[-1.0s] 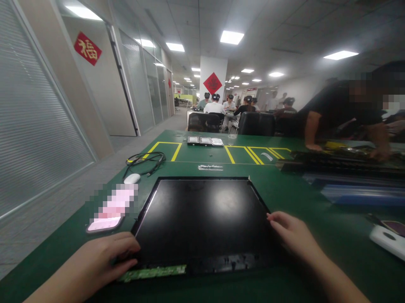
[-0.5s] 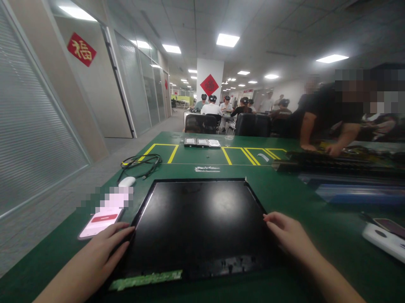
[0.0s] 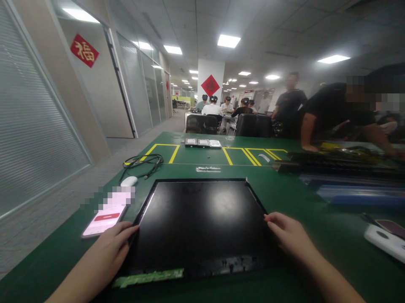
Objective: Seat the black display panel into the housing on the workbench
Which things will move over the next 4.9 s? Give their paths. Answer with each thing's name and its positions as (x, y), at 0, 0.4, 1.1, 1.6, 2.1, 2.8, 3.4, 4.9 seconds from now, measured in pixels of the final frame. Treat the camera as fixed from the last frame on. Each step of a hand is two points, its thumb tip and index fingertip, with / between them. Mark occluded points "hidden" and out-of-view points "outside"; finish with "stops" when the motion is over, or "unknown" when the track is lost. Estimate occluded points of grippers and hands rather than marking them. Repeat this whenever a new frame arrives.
left hand: (128, 239)/(139, 228) (126, 240)/(140, 228) (125, 239)/(141, 227) (129, 251)/(139, 239) (122, 262)/(137, 250) (123, 263)/(141, 252) (129, 254)/(138, 239) (127, 237)/(140, 224)

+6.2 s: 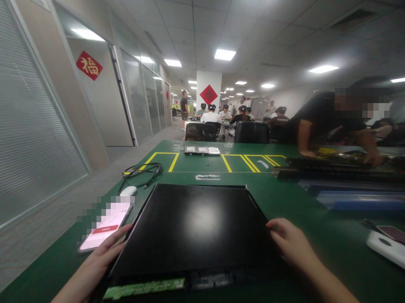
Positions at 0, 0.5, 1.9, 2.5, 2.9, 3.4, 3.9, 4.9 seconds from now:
black display panel: (199, 225) (199, 225) (201, 225) (197, 219) (196, 214) (207, 222) (229, 208) (289, 209)
left hand: (129, 235)/(133, 223) (139, 248)/(137, 231) (133, 247)/(136, 231) (127, 250)/(128, 224) unknown
right hand: (273, 230)/(266, 228) (273, 231)/(265, 227) (276, 234)/(266, 227) (269, 225)/(267, 214) (272, 218)/(265, 215) (296, 219)/(276, 214) (290, 220)/(280, 213) (296, 219)/(297, 211)

